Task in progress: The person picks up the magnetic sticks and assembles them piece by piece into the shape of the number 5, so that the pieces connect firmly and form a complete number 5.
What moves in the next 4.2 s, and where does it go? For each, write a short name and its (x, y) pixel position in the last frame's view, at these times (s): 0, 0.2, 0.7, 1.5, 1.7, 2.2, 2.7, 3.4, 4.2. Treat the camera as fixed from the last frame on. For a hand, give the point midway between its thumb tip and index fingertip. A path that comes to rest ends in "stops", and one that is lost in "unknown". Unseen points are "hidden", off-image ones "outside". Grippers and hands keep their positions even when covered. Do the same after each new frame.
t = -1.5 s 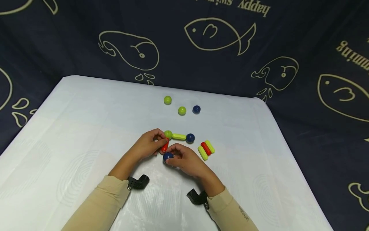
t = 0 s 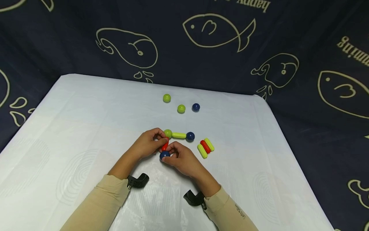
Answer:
blue magnetic ball: (165, 156) (165, 156) (164, 156) (164, 157) (164, 157) (165, 158) (166, 159) (168, 156) (169, 148)
yellow-green magnetic stick: (202, 151) (202, 151) (202, 151) (202, 151) (202, 151) (202, 151) (202, 150) (201, 149) (189, 151)
left hand: (166, 141) (166, 140) (168, 135) (168, 133) (168, 133) (168, 133) (163, 145) (168, 156) (170, 148)
right hand: (164, 157) (164, 157) (164, 157) (165, 157) (165, 157) (167, 158) (194, 146) (201, 154) (191, 152)

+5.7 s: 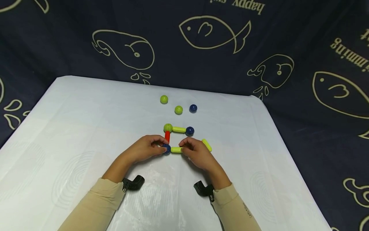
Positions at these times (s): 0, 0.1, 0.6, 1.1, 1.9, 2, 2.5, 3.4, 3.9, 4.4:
green magnetic ball: (179, 110) (179, 110) (179, 110) (179, 110) (178, 112) (178, 111) (188, 125) (191, 151) stops
right hand: (181, 149) (182, 147) (188, 127) (180, 110) (177, 111) (177, 111) (186, 125) (189, 152) (190, 152) (206, 145)

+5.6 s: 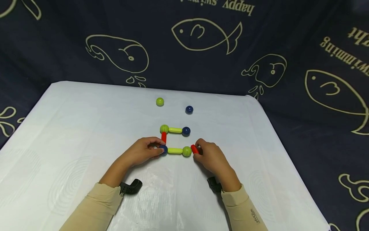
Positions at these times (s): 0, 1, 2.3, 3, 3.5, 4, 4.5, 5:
red magnetic stick: (195, 151) (192, 146) (188, 156) stops
right hand: (196, 152) (194, 145) (188, 153) (191, 152) (198, 140) (196, 116) (192, 109) (188, 108)

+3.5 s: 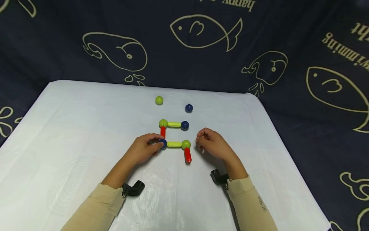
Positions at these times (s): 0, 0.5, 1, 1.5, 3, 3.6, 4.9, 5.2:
blue magnetic ball: (189, 108) (189, 108) (189, 108) (186, 108) (193, 118) (197, 134) (193, 163) (191, 167)
right hand: (198, 139) (196, 115) (191, 107) (187, 107) (194, 118) (197, 135) (195, 166) (193, 170)

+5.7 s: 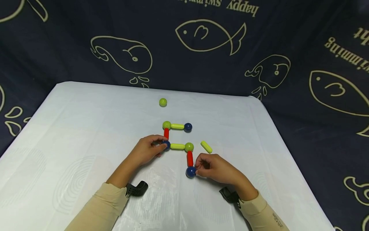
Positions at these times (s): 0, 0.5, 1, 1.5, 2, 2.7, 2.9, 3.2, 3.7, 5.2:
yellow-green magnetic stick: (206, 147) (206, 147) (206, 147) (206, 147) (206, 148) (205, 156) (205, 157) (205, 157) (201, 152) (178, 168)
right hand: (197, 172) (196, 173) (201, 164) (210, 147) (206, 152) (206, 159) (206, 160) (206, 160) (202, 155) (180, 170)

